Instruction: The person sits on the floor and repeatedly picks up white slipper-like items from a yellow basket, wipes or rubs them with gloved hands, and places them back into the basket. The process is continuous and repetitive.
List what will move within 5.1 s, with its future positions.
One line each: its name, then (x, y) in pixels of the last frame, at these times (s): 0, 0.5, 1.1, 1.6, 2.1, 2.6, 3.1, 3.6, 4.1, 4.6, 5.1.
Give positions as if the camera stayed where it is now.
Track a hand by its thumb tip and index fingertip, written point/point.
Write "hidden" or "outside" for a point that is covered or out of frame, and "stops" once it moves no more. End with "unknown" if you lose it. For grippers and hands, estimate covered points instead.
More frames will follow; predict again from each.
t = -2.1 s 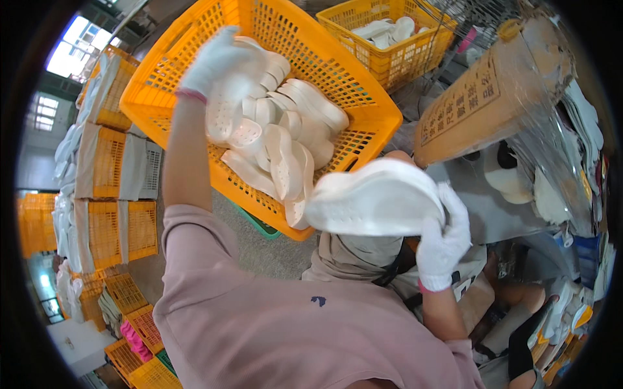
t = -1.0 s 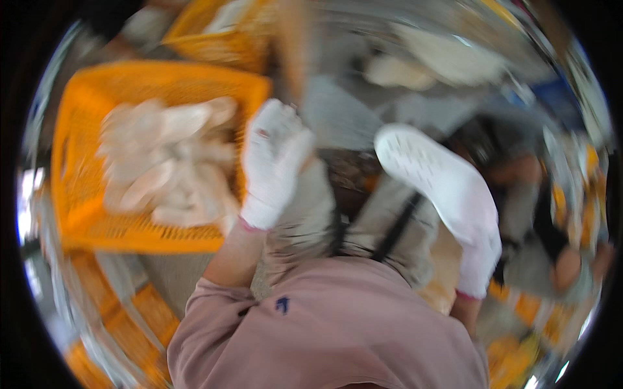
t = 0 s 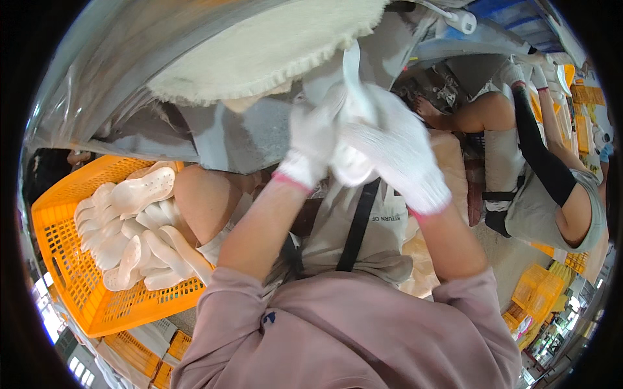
white slipper sole: (351, 117) (302, 99) (301, 149) (292, 109) (300, 152) (287, 108) (284, 117) (286, 111) (279, 101) (307, 136) (343, 150)
left hand: (336, 90)/(338, 88) (293, 108)/(282, 108) (255, 97)/(315, 94) (303, 103)/(306, 93) (283, 85)/(299, 78) (267, 83)/(292, 71) (264, 89)/(288, 80) (272, 94)/(285, 85) (265, 80)/(280, 74) (237, 86)/(260, 72) (283, 129)/(294, 129)
right hand: (352, 107)/(359, 74) (341, 51)/(361, 47) (314, 187)/(303, 159) (272, 122)/(287, 110) (275, 194)/(274, 160) (264, 150)/(283, 120) (262, 145)/(285, 118) (256, 130)/(278, 110) (288, 159)/(290, 149) (306, 165)/(334, 135) (391, 184)/(389, 163)

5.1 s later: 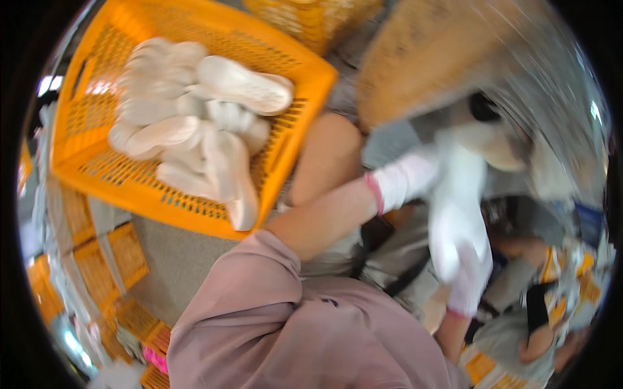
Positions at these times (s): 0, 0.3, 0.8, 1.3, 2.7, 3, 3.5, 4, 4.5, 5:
white slipper sole: hidden hidden (275, 220) (466, 225) (456, 186) (492, 179) (450, 167) (444, 190) (454, 164) (452, 148)
left hand: (444, 164)/(441, 167) (213, 69)/(203, 73) (382, 231)/(389, 215) (472, 182)/(469, 179) (455, 177)/(448, 168) (485, 170)/(485, 176) (447, 126)/(455, 136) (452, 118)/(464, 139) (448, 116)/(459, 128) (447, 138)/(447, 125)
right hand: (462, 253)/(467, 238) (449, 316)/(452, 311) (397, 254)/(398, 225) (462, 283)/(471, 270) (507, 158)/(504, 154) (467, 222)/(480, 198) (448, 179)/(459, 169) (440, 188)/(444, 160) (439, 187)/(463, 178) (438, 153)/(458, 149)

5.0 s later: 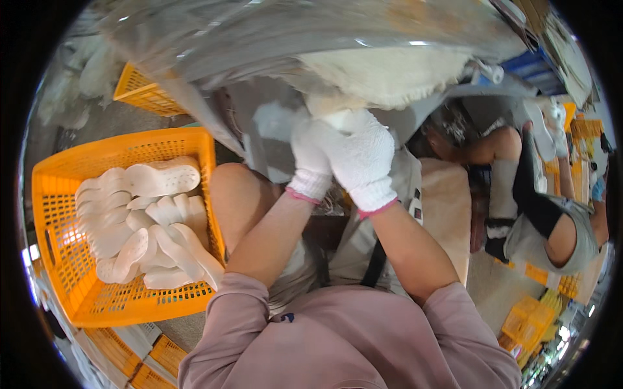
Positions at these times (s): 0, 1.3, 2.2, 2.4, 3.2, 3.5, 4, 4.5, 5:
white slipper sole: (336, 121) (455, 181) hidden hidden hidden hidden hidden hidden hidden
white slipper sole: (175, 253) (175, 253) (191, 238) (164, 223) (383, 99) (340, 140) (390, 87) (395, 129) (343, 126)
left hand: (330, 115)/(326, 102) (312, 186)/(301, 171) (175, 227)/(166, 227) (187, 244)/(179, 219) (352, 83)/(357, 85) (334, 133)/(330, 121) (353, 76)/(363, 85) (380, 116)/(376, 104) (312, 96)/(341, 93)
right hand: (315, 139)/(335, 120) (444, 225)/(446, 211) (402, 222)/(400, 203) (377, 220)/(376, 193) (413, 119)/(415, 104) (390, 93)/(391, 86) (412, 109)/(435, 89) (398, 148)/(411, 109) (351, 162)/(349, 141)

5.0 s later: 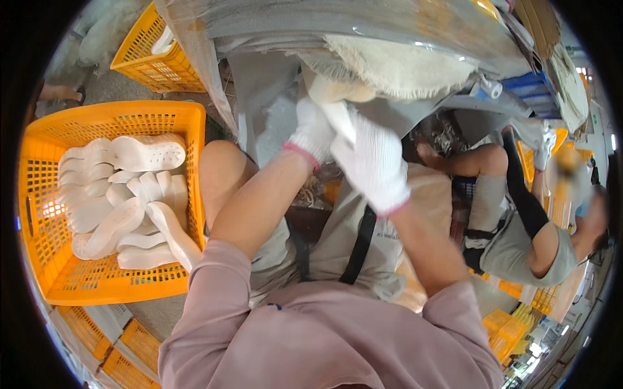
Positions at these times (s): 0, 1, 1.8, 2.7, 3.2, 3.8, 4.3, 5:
white slipper sole: (339, 119) (350, 178) (345, 171) (335, 126) (329, 121) (356, 167) (435, 208) hidden
left hand: (312, 85)/(341, 87) (321, 93)/(342, 97) (323, 102)/(338, 102) (312, 95)/(330, 96) (296, 102)/(327, 99) (314, 107)/(336, 105) (236, 160)/(228, 146) unknown
right hand: (344, 153)/(344, 133) (324, 143)/(325, 123) (338, 178)/(339, 144) (317, 139)/(339, 115) (317, 145)/(339, 123) (355, 211)/(361, 193) (410, 196)/(410, 183) (408, 175)/(407, 159)

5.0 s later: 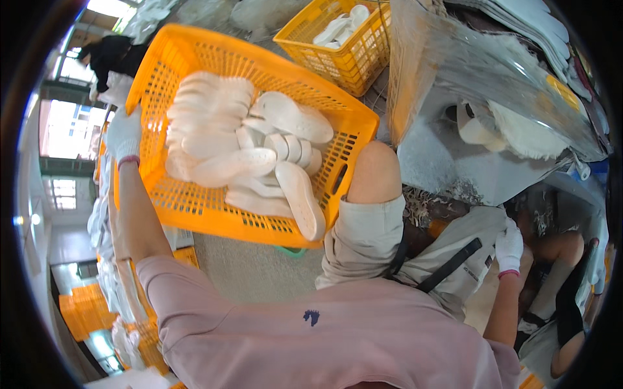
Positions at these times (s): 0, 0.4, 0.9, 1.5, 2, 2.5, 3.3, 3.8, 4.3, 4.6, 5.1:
large yellow plastic basket: (245, 141) (238, 181) (243, 160) stops
white slipper sole: hidden hidden hidden (314, 173) (306, 188) (459, 232) (492, 149) (521, 165) (492, 194) (505, 170) (471, 154)
left hand: (138, 105)/(129, 106) (146, 92)/(124, 95) (204, 127)/(183, 116) (315, 146)/(316, 139) (310, 180)/(315, 167) (350, 161)/(351, 154) (461, 144)/(447, 131) (511, 147)/(510, 153) (498, 175)/(493, 171) (502, 159)/(507, 172) (461, 124)/(475, 128)
right hand: (503, 235)/(508, 220) (494, 234)/(505, 221) (488, 236)/(505, 224) (444, 235)/(453, 217) (323, 201)/(330, 195) (480, 272)/(479, 261) (519, 160)/(523, 151) (524, 188)/(549, 180) (512, 161)/(520, 152) (491, 213)/(494, 192) (467, 163)/(474, 151)

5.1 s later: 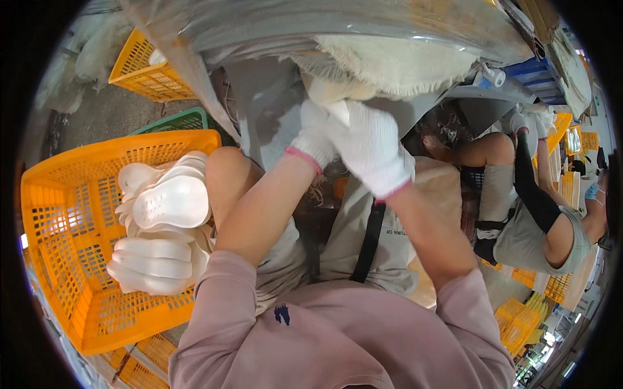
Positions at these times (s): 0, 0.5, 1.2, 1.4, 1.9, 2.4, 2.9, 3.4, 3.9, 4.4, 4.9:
white slipper sole: (339, 113) (361, 172) (335, 116) (333, 124) (357, 173) (359, 174) (418, 181) hidden hidden hidden hidden
white slipper sole: (170, 203) (170, 203) (170, 203) (170, 203) (170, 203) (170, 203) (170, 203) (148, 196) (142, 210) (161, 235) (154, 217)
stack of white slipper soles: hidden hidden hidden hidden hidden hidden (182, 181) (182, 181) (185, 205) (193, 202) (200, 244)
left hand: (315, 83)/(335, 81) (336, 106)/(350, 104) (310, 81)/(328, 85) (316, 91)/(329, 92) (321, 99)/(335, 101) (317, 101)/(343, 100) (295, 186)/(283, 166) (164, 211)/(150, 194) (157, 211)/(136, 190) (201, 229)/(181, 202) (168, 182)/(160, 184)
right hand: (336, 128)/(341, 109) (332, 131)/(329, 121) (318, 145)/(337, 115) (322, 143)/(342, 123) (328, 162)/(341, 148) (370, 203)/(371, 190) (421, 219)/(420, 203) (289, 237)/(278, 200) (187, 227)/(177, 184) (184, 229)/(181, 178) (214, 243)/(183, 210)

